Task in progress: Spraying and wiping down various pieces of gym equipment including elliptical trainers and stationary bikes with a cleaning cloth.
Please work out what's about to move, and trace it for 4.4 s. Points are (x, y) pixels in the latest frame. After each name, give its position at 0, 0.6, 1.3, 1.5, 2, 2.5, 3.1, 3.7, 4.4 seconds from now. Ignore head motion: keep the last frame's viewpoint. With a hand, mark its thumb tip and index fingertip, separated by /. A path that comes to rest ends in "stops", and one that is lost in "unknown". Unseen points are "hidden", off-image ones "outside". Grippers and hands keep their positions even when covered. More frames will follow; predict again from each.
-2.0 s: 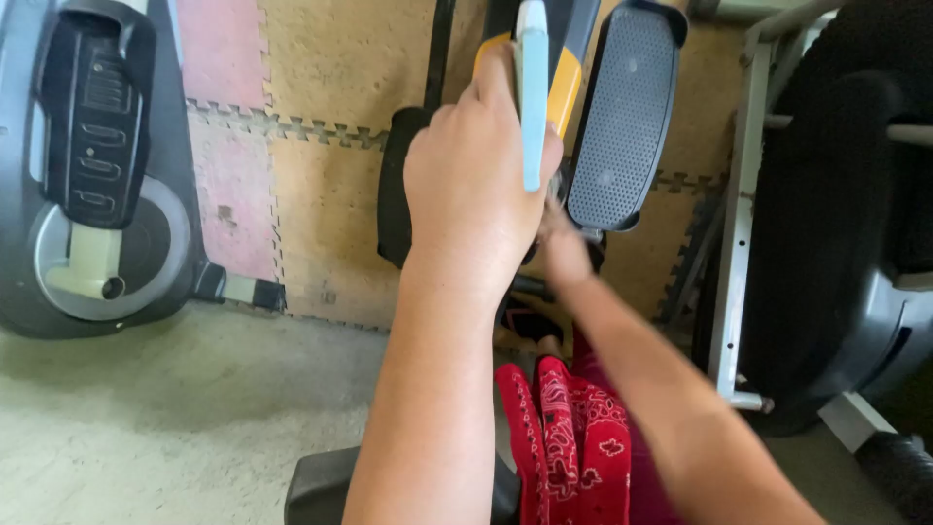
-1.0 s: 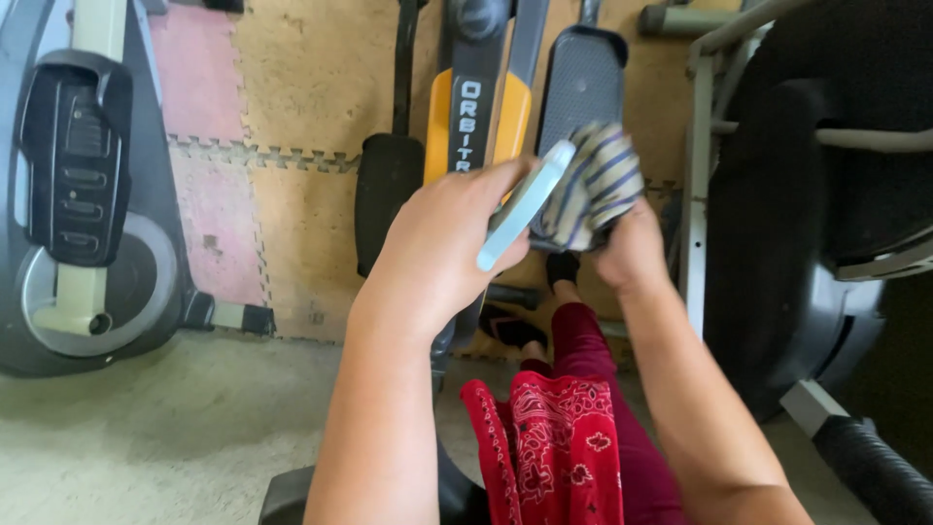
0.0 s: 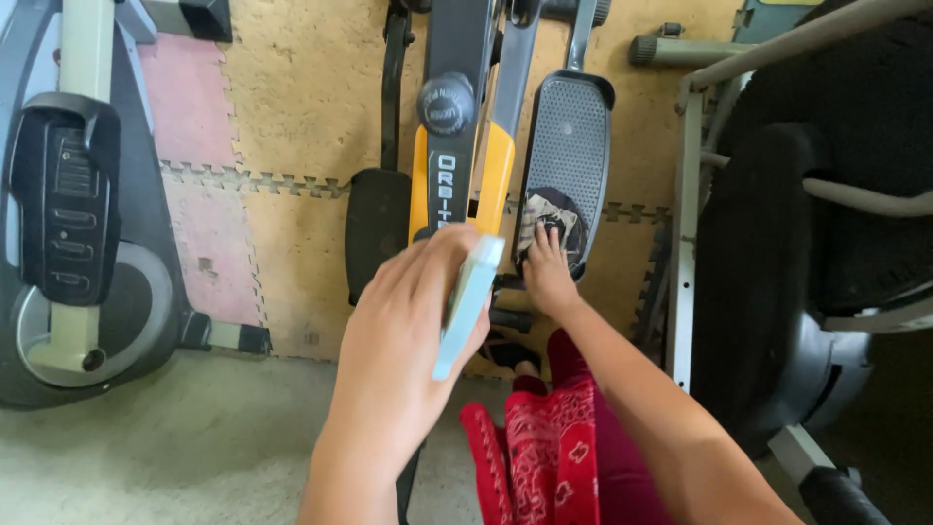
green spray bottle with light blue head: (465, 309) (431, 264) (448, 274) (440, 273) (443, 285) (449, 294) stops
striped cleaning cloth: (551, 222) (556, 146) (573, 98) (596, 149) (537, 211) (548, 136) (521, 161) (520, 137) (541, 141)
left hand: (484, 306)/(470, 243) (466, 262)/(432, 209) (480, 276)/(445, 222) (472, 274)/(439, 213) (471, 276)/(438, 221) (480, 279)/(443, 221) (464, 285)/(428, 229) (466, 275)/(434, 225) (472, 292)/(439, 232)
right hand: (527, 264)/(532, 235) (557, 194)/(541, 161) (578, 149)/(560, 104) (585, 200)/(589, 172) (546, 265)/(518, 231) (538, 184)/(524, 171) (522, 188)/(502, 178) (526, 171)/(515, 162) (581, 164)/(562, 132)

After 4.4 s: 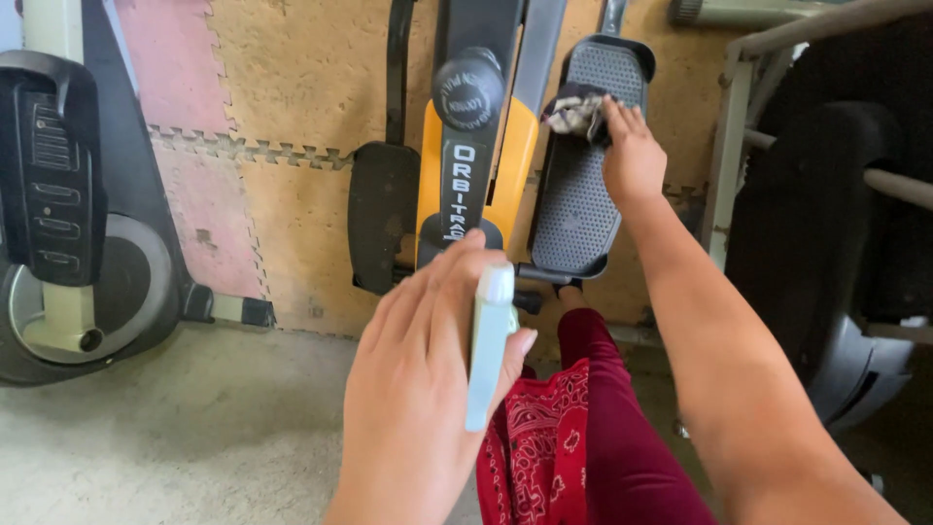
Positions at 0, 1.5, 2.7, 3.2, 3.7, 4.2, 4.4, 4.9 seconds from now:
green spray bottle with light blue head: (490, 343) (558, 361) (546, 356) (529, 354) (540, 351) (546, 362) (540, 360) (538, 360)
striped cleaning cloth: (577, 115) (586, 266) hidden (517, 294) (499, 312) (580, 221) (596, 162) (578, 169)
left hand: (522, 332)/(487, 260) (593, 378)/(567, 301) (580, 382)/(546, 299) (572, 373)/(525, 289) (578, 373)/(537, 291) (577, 378)/(558, 287) (571, 368)/(547, 279) (563, 360)/(548, 278)
right hand: (621, 144)/(603, 106) (560, 282)/(566, 265) (494, 280)/(494, 273) (468, 321)/(476, 280) (524, 342)/(505, 313) (559, 257)/(570, 221) (578, 194)/(592, 153) (580, 226)/(584, 187)

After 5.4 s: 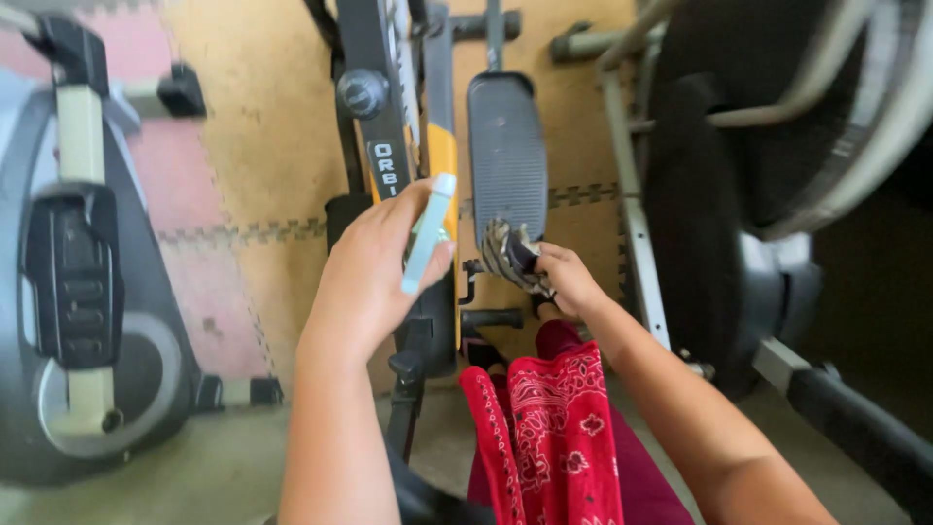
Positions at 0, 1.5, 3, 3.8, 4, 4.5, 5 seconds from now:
green spray bottle with light blue head: (429, 235) outside outside outside outside outside outside
striped cleaning cloth: (512, 255) outside outside outside outside outside outside
left hand: (450, 246)/(435, 189) outside outside outside outside outside outside
right hand: (534, 264)/(516, 252) outside outside outside outside outside outside

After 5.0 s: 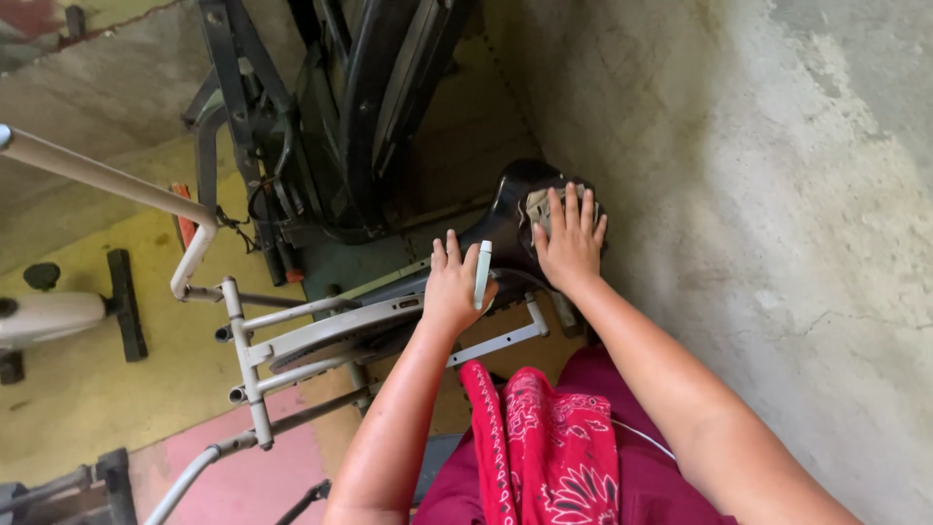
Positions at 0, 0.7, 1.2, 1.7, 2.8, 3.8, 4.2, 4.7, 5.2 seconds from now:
green spray bottle with light blue head: (483, 280) (490, 280) (482, 313) (455, 357) (537, 328) (504, 398) (489, 404) (481, 399) (481, 396)
striped cleaning cloth: (554, 213) (521, 171) (520, 248) (433, 272) (541, 251) (483, 304) (457, 303) (477, 293) (432, 279)
left hand: (492, 286)/(476, 243) (504, 282)/(478, 247) (487, 306)/(461, 284) (462, 351)/(437, 332) (550, 331)/(522, 307) (510, 392)/(485, 381) (491, 397)/(469, 390) (483, 392)/(464, 384) (484, 390)/(464, 381)
right hand: (537, 229)/(554, 190) (530, 174)/(519, 150) (529, 285)/(497, 255) (446, 284)/(440, 271) (548, 289)/(520, 264) (487, 308)/(476, 292) (463, 327)/(441, 314) (500, 298)/(471, 294) (440, 300)/(422, 281)

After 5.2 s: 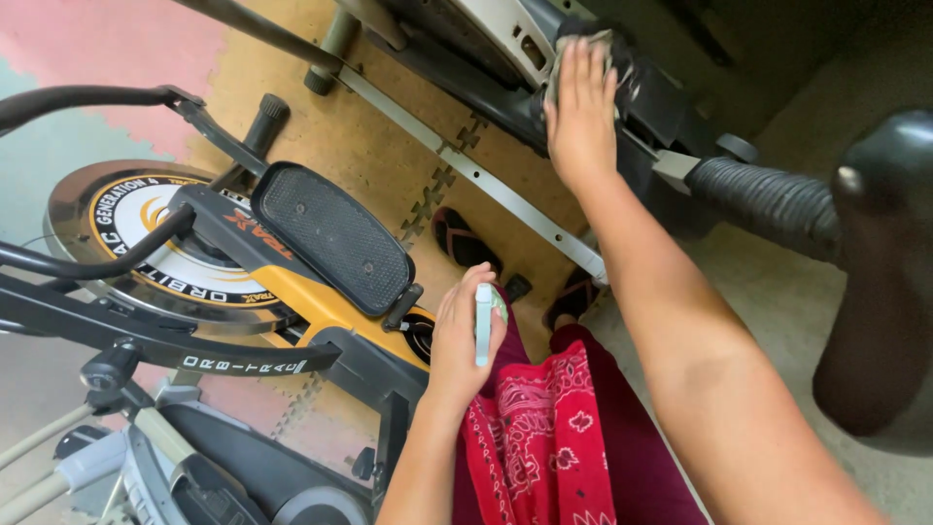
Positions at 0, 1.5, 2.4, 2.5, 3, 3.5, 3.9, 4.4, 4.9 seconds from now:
green spray bottle with light blue head: (487, 321) (493, 327) (582, 312) (589, 311) (617, 306) (623, 303) (598, 322) (548, 359) (472, 317)
striped cleaning cloth: (586, 66) (604, 158) (687, 180) (695, 182) (732, 192) (674, 217) (642, 226) (584, 244) (483, 166)
left hand: (496, 316)/(487, 278) (503, 322)/(493, 281) (610, 325)/(625, 297) (609, 326)/(627, 297) (592, 319)/(612, 289) (594, 328)/(616, 294) (597, 352)/(618, 311) (558, 353)/(555, 312) (485, 318)/(471, 277)
right hand: (554, 106)/(574, 48) (613, 203)/(589, 158) (632, 228)/(638, 205) (635, 219)/(640, 199) (709, 216)/(717, 185) (667, 227)/(668, 217) (650, 245)/(660, 222) (577, 290)/(565, 256) (488, 209)/(463, 182)

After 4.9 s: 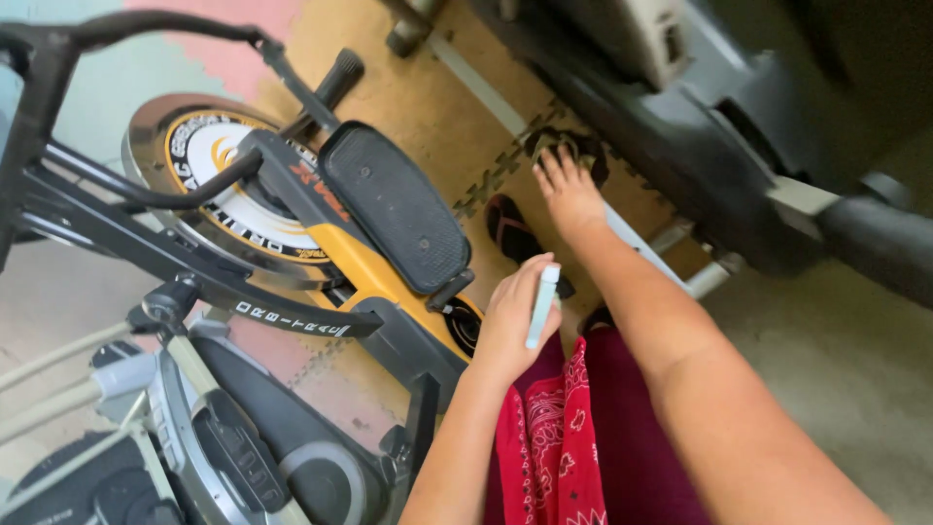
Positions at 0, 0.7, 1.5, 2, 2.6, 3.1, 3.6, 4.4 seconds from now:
green spray bottle with light blue head: (542, 306) (495, 274) (691, 440) outside outside outside outside outside
striped cleaning cloth: (563, 150) (537, 130) (746, 350) outside outside outside outside outside
left hand: (555, 309)/(551, 265) (502, 285)/(490, 241) (699, 460)/(714, 405) outside outside outside outside outside
right hand: (558, 196)/(537, 163) (552, 183)/(530, 150) (795, 399)/(782, 356) outside outside outside outside outside

